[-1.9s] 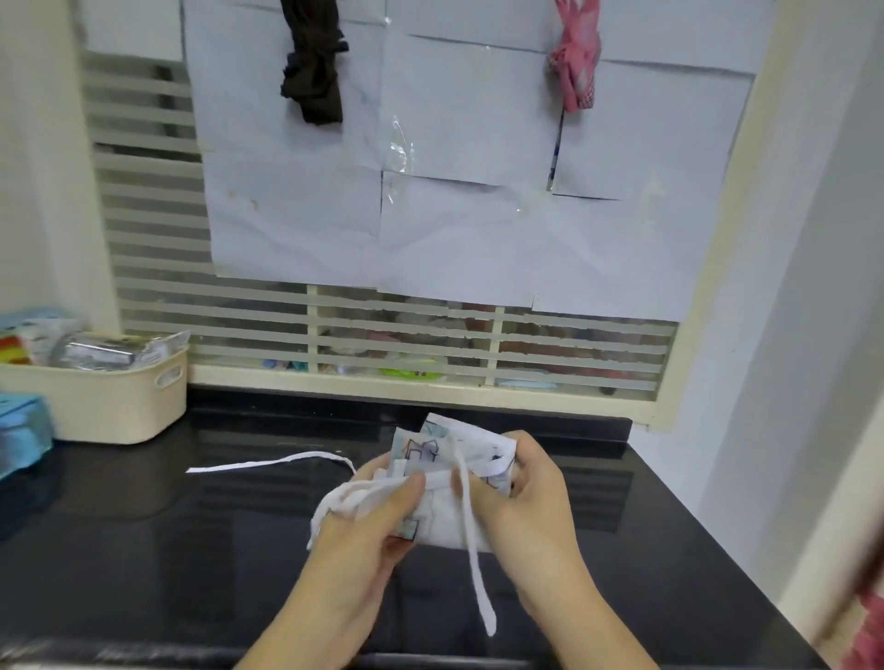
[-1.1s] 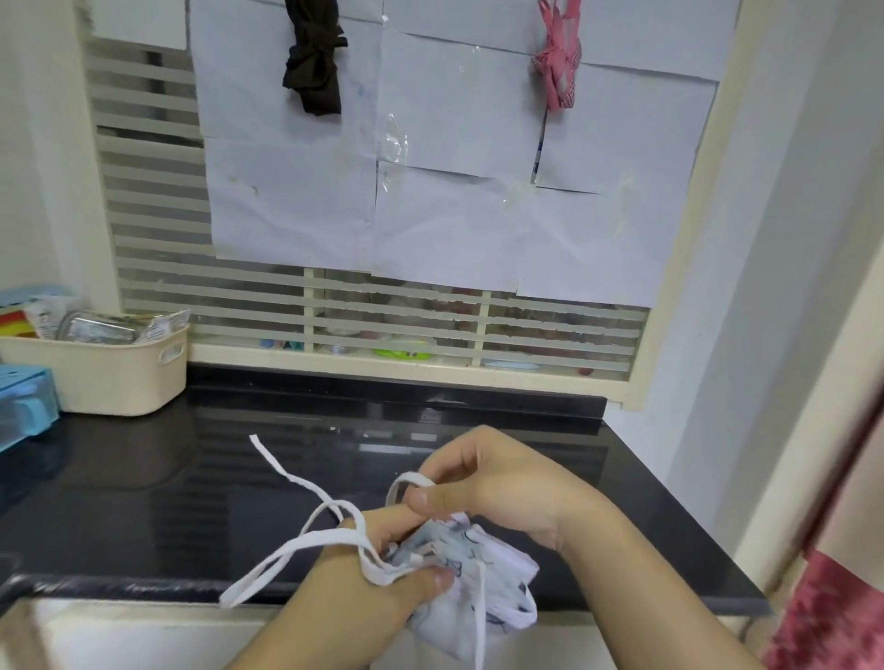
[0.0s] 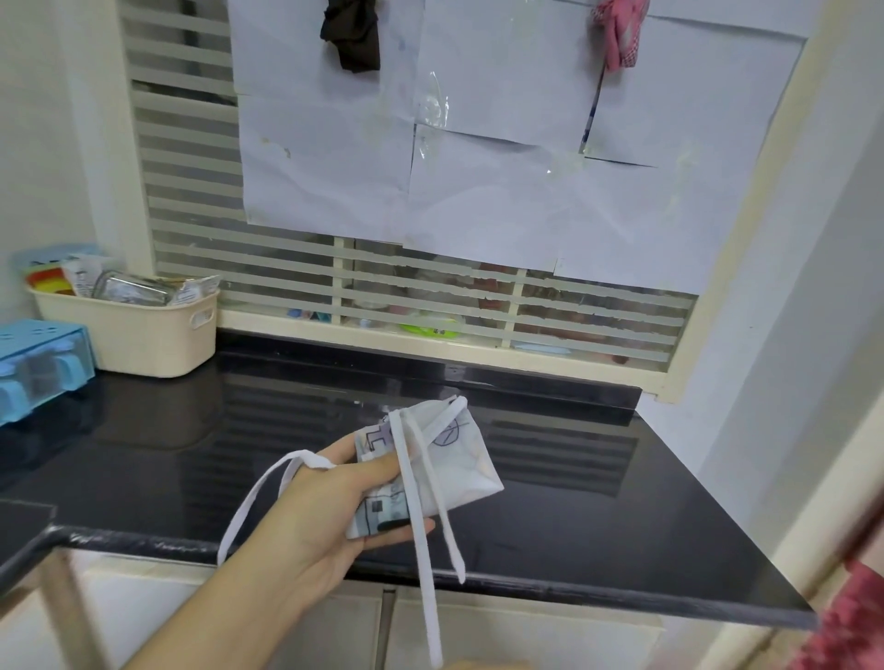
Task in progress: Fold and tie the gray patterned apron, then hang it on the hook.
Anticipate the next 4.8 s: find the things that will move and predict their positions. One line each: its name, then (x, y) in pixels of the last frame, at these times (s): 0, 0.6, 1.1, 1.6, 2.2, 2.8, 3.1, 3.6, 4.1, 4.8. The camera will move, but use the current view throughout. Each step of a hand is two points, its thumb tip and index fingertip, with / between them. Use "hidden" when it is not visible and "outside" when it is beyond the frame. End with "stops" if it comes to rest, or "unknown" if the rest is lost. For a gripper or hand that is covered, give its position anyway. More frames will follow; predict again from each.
gray patterned apron: hidden (468, 527) (491, 592) (440, 504) (447, 523) (465, 611) (467, 551) (419, 497) (412, 464) (457, 491)

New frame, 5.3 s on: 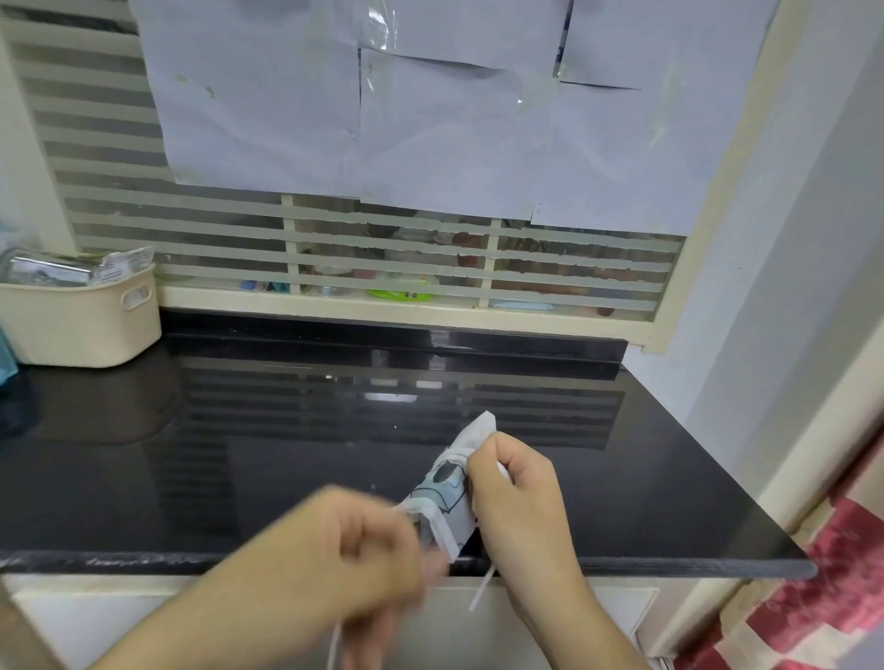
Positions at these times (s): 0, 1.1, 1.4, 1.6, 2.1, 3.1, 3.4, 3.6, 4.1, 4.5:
gray patterned apron: (447, 490) (395, 518) (388, 533) (399, 535) (392, 523) (373, 528) (386, 526) (395, 522) (407, 494) (404, 488)
left hand: (472, 550)/(416, 601) (371, 449)/(396, 465) (385, 425)/(381, 474) (387, 464)/(407, 488) (388, 447)/(390, 493) (375, 464)/(395, 455) (381, 470)/(397, 459) (382, 471)/(401, 453) (350, 457)/(375, 463) (327, 443)/(347, 459)
right hand: (475, 464)/(490, 491) (431, 439)/(414, 437) (396, 461)/(388, 457) (400, 448)/(390, 455) (413, 457)/(398, 414) (393, 467)/(360, 458) (406, 471)/(361, 467) (400, 446)/(385, 442) (468, 474)/(460, 459) (475, 471)/(483, 439)

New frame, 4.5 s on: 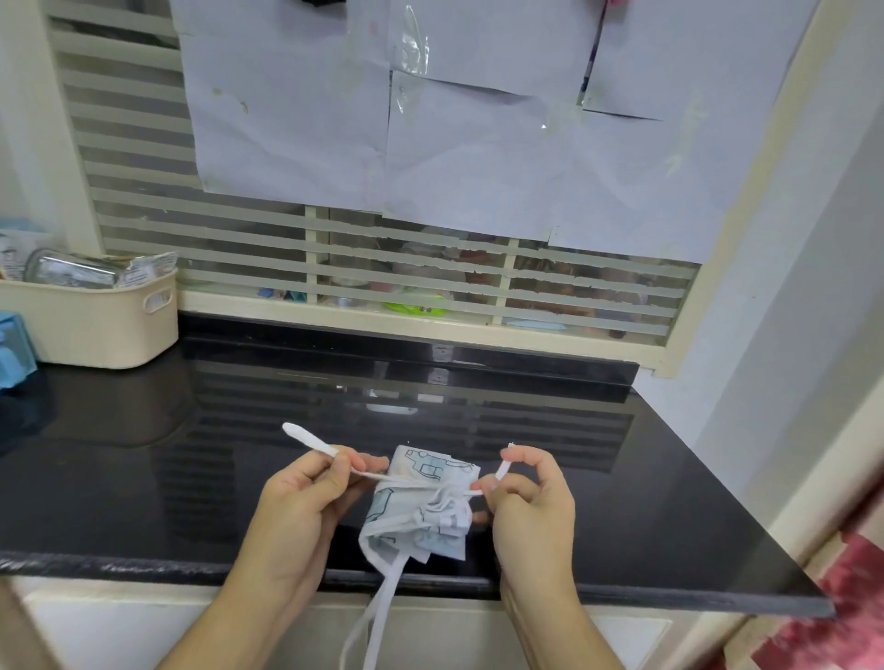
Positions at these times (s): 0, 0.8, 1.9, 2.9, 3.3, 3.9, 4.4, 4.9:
gray patterned apron: (421, 506) (437, 538) (415, 548) (426, 546) (431, 545) (436, 539) (456, 550) (444, 543)
left hand: (347, 457)/(367, 474) (402, 474)/(405, 512) (427, 455)/(413, 478) (427, 474)/(447, 482) (424, 480)/(431, 501) (422, 484)/(422, 505) (452, 518)/(459, 542) (461, 496)/(459, 520)
right hand: (492, 491)/(501, 460) (514, 453)/(506, 466) (443, 488)/(416, 477) (456, 478)/(448, 488) (477, 507)/(470, 508) (475, 518)/(500, 543) (458, 466)/(475, 491) (472, 503)/(453, 484)

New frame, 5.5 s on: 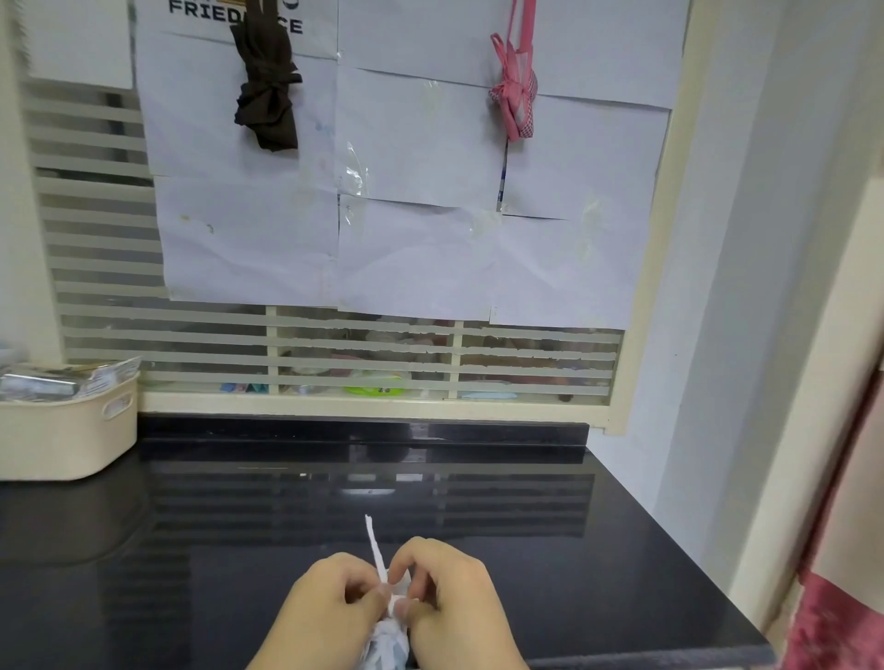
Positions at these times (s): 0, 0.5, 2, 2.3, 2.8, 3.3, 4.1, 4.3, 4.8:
gray patterned apron: (388, 638) (369, 668) (379, 616) (386, 628) (389, 624) (388, 629) (389, 630) (422, 590) outside
left hand: (383, 596)/(383, 621) (373, 595)/(365, 628) (350, 557)/(354, 538) (397, 576)/(393, 573) (360, 594)/(362, 600) (346, 604)/(354, 609) (349, 602)/(364, 596) (366, 613)/(379, 646) (380, 622)/(397, 654)
right hand: (408, 607)/(398, 578) (397, 606)/(385, 590) (406, 591)/(390, 608) (405, 600)/(383, 614) (406, 610)/(421, 598) (417, 622)/(439, 612) (410, 662)/(407, 634) (415, 622)/(456, 628) outside/(413, 619)

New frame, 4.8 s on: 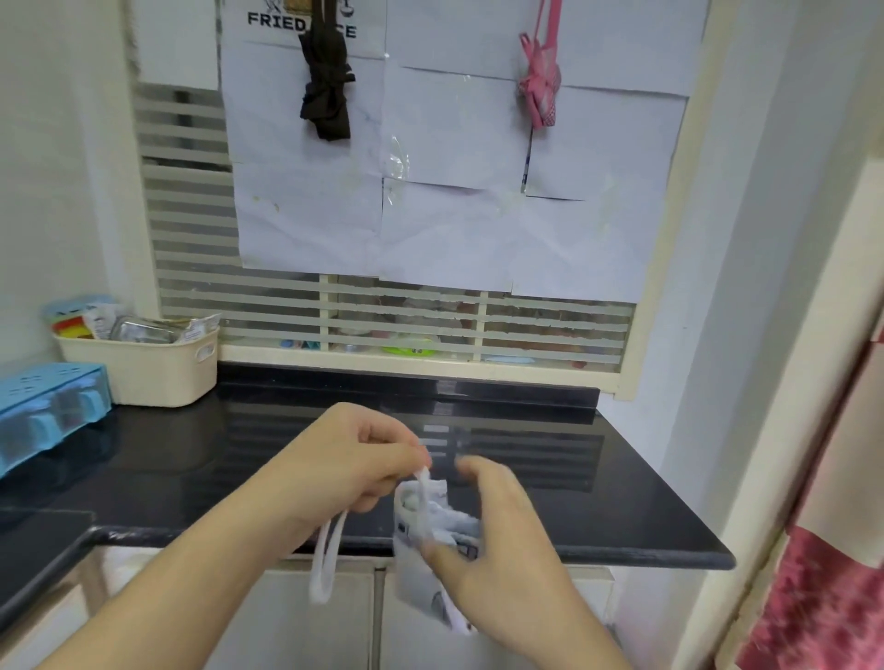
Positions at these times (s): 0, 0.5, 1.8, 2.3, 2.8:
gray patterned apron: (431, 550) (482, 601) (385, 19) outside outside
left hand: (423, 458)/(434, 474) (400, 441)/(397, 443) outside outside outside
right hand: (418, 543)/(443, 475) (450, 460)/(440, 457) outside outside outside

